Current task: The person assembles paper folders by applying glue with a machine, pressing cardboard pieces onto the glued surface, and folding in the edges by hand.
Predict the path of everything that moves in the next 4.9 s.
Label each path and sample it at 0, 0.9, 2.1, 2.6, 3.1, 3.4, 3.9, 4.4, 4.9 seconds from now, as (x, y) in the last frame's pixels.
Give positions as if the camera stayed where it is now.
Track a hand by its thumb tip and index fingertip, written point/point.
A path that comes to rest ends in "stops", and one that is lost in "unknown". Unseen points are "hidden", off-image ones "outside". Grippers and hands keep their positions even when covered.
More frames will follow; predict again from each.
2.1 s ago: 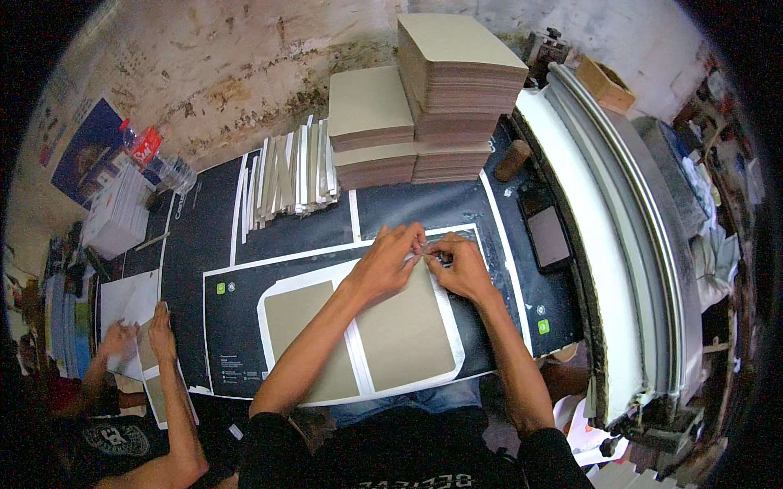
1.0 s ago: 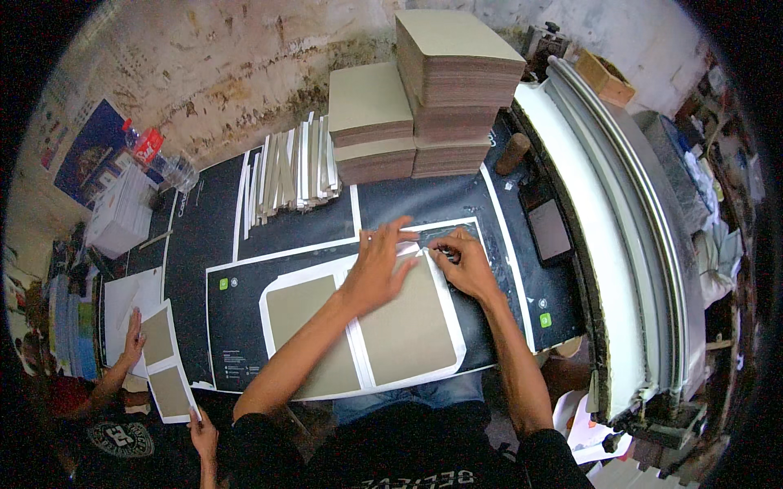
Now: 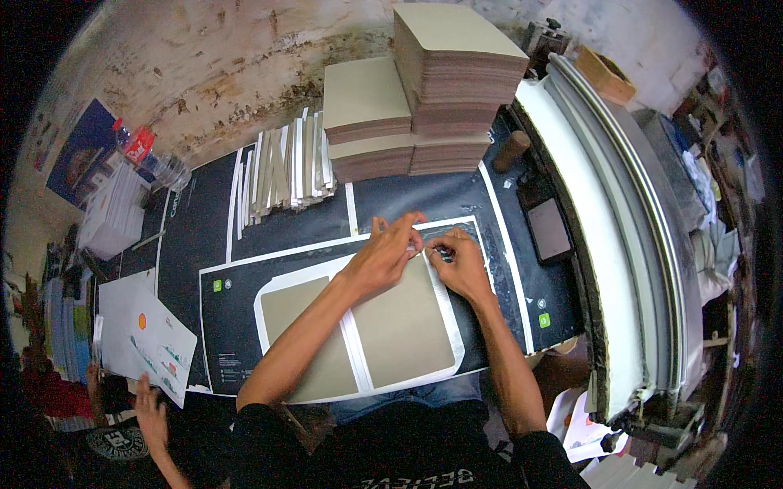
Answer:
left hand: (409, 251)/(421, 222) (415, 280)/(423, 225) (405, 282)/(405, 253) (427, 266)/(438, 219) (419, 261)/(437, 221) (409, 249)/(441, 216) (410, 255)/(432, 219) (410, 298)/(414, 243) (410, 295)/(397, 243)
right hand: (430, 251)/(431, 246) (434, 254)/(433, 245) (403, 329)/(421, 320) (374, 460)/(390, 455) (438, 261)/(437, 246) (434, 257)/(436, 248) (434, 255)/(435, 253) (433, 280)/(440, 224) (424, 281)/(417, 229)

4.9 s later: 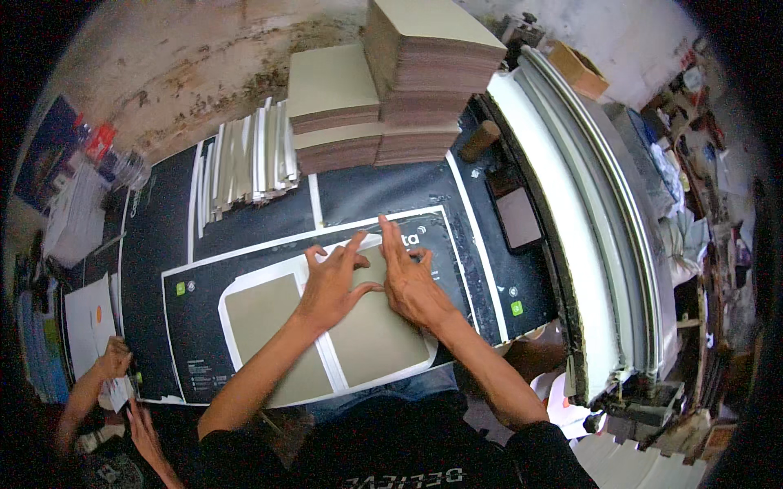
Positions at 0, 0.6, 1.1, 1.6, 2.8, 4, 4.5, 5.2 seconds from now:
white folder cover with two cardboard panels: (321, 334) (319, 326) (324, 324) (328, 325) (329, 321) (333, 319) (332, 321) (327, 312)
left hand: (380, 288)/(365, 235) (254, 312)/(217, 288) (265, 309)/(229, 286) (247, 296)/(224, 277) (238, 298)/(211, 266) (235, 297)/(200, 269) (236, 295)/(198, 272) (233, 294)/(194, 273)
right hand: (393, 274)/(387, 220) (313, 322)/(298, 304) (297, 326)/(291, 308) (251, 283)/(240, 267) (247, 293)/(236, 282) (264, 301)/(246, 290) (257, 299)/(235, 287) (246, 285)/(236, 283)

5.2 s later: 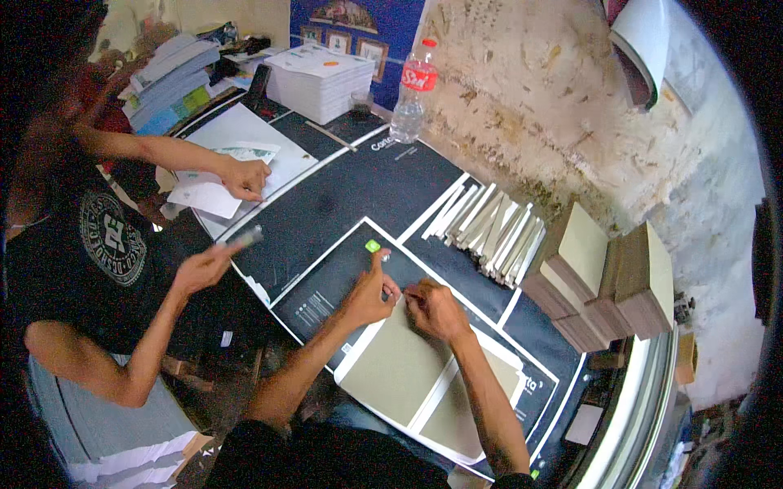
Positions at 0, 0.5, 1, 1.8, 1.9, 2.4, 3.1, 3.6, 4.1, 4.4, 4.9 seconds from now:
white folder cover with two cardboard panels: (445, 374) (440, 380) (439, 382) (439, 381) (436, 382) (437, 375) (411, 357) (340, 290) (352, 283) stops
left hand: (393, 293)/(386, 249) (393, 295)/(382, 250) (395, 315)/(403, 263) (399, 354)/(399, 291) (394, 353)/(397, 293) (377, 344)/(391, 296) (437, 354)/(437, 311) (365, 280)/(369, 242) (427, 315)/(435, 281) (434, 319)/(441, 305) (477, 371)/(486, 349)
right hand: (415, 302)/(409, 292) (412, 326)/(408, 305) (418, 329)/(423, 292) (410, 326)/(417, 283) (403, 326)/(415, 282) (457, 344)/(477, 317) (541, 415)/(536, 417) (518, 410)/(542, 394) (510, 413)/(516, 413) (514, 415)/(518, 413) (527, 423)/(529, 426)

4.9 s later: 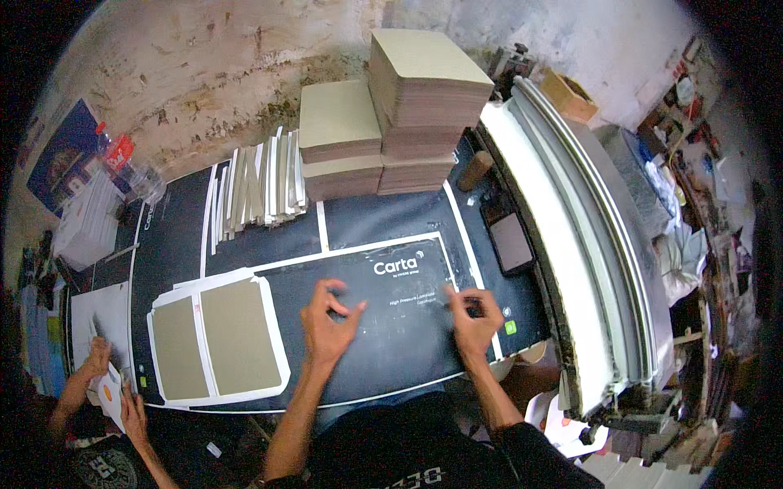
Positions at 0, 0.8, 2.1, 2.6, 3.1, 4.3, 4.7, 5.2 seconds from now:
black smartphone: (508, 236) (478, 250) (146, 190) (149, 192) (152, 186) (139, 197) stops
left hand: (353, 300)/(337, 279) (470, 302)/(446, 282) (170, 185)/(136, 201) (171, 199)/(144, 201) (180, 189)/(147, 199) (195, 317)/(157, 306) (186, 320)/(150, 308) (417, 238)/(410, 223)
right hand: (453, 292)/(460, 292) (507, 282)/(504, 275) (385, 294)/(388, 289) (387, 293)/(392, 290) (388, 291)/(393, 287) (401, 280)/(404, 277) (398, 278)/(406, 289) (409, 282)/(406, 274)

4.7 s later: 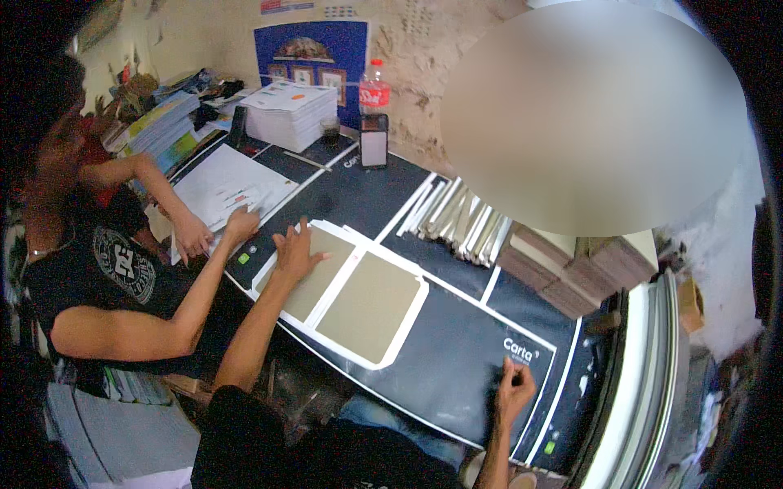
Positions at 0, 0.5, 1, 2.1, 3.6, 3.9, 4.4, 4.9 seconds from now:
left hand: (324, 254)/(305, 219) (543, 342)/(545, 329) (541, 359)/(542, 355) (542, 328)/(539, 330) (533, 338)/(549, 345) (536, 343)/(556, 353) (482, 269)/(510, 277) (503, 300)/(502, 289)
right hand: (509, 360)/(507, 372) (514, 368)/(517, 361) (529, 365)/(535, 358) (507, 356)/(541, 338) (556, 314)/(576, 314) (559, 332)/(579, 321) (467, 388)/(496, 360) (511, 338)/(536, 326)

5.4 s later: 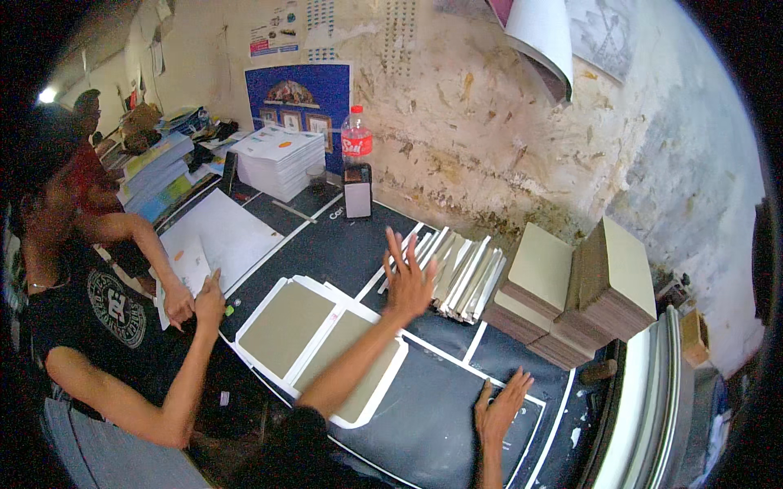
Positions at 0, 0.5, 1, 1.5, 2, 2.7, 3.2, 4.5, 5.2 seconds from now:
left hand: (431, 259)/(408, 232) (391, 220)/(380, 195) (386, 240)/(384, 219) (384, 228)/(380, 205) (425, 262)/(411, 224) (519, 358)/(509, 345) (520, 364)/(513, 354) (530, 364)/(517, 369) (504, 361)/(497, 360)
right hand: (491, 382)/(524, 368) (490, 388)/(516, 375) (491, 389)/(515, 376) (490, 390)/(515, 376) (504, 385)/(526, 372) (559, 378)/(557, 382) (536, 373)/(535, 383) (537, 369)/(537, 378) (513, 363)/(520, 354)

